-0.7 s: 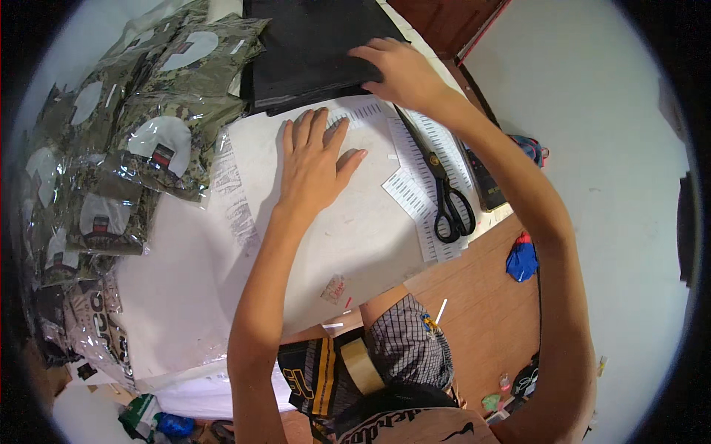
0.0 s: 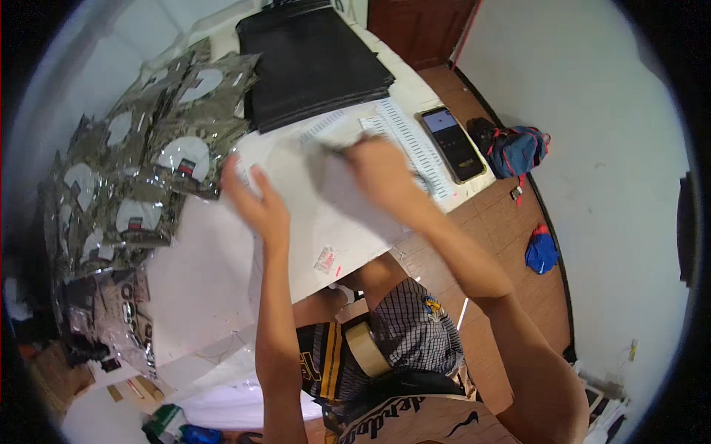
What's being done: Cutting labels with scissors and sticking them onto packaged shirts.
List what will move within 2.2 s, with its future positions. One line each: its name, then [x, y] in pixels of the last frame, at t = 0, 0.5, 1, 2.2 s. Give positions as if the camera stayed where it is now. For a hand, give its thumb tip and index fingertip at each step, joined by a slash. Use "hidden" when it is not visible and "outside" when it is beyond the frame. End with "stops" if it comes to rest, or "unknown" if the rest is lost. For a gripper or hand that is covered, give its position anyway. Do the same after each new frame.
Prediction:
black scissors: [372, 164] [297, 240] stops
stack of black plastic mailer bags: [311, 64] [311, 64] [311, 64] [289, 44]
long white label sheet: [411, 144] [416, 146] [379, 172] [359, 133]
white printed label sheets: [383, 155] [392, 169] [352, 191] [336, 145]
left hand: [258, 167]/[237, 156] [331, 144]/[321, 127] [350, 172]/[328, 144] [375, 141]/[343, 112]
right hand: [357, 161]/[352, 157] [385, 155]/[401, 133] [369, 147]/[372, 115] [331, 56]/[322, 38]

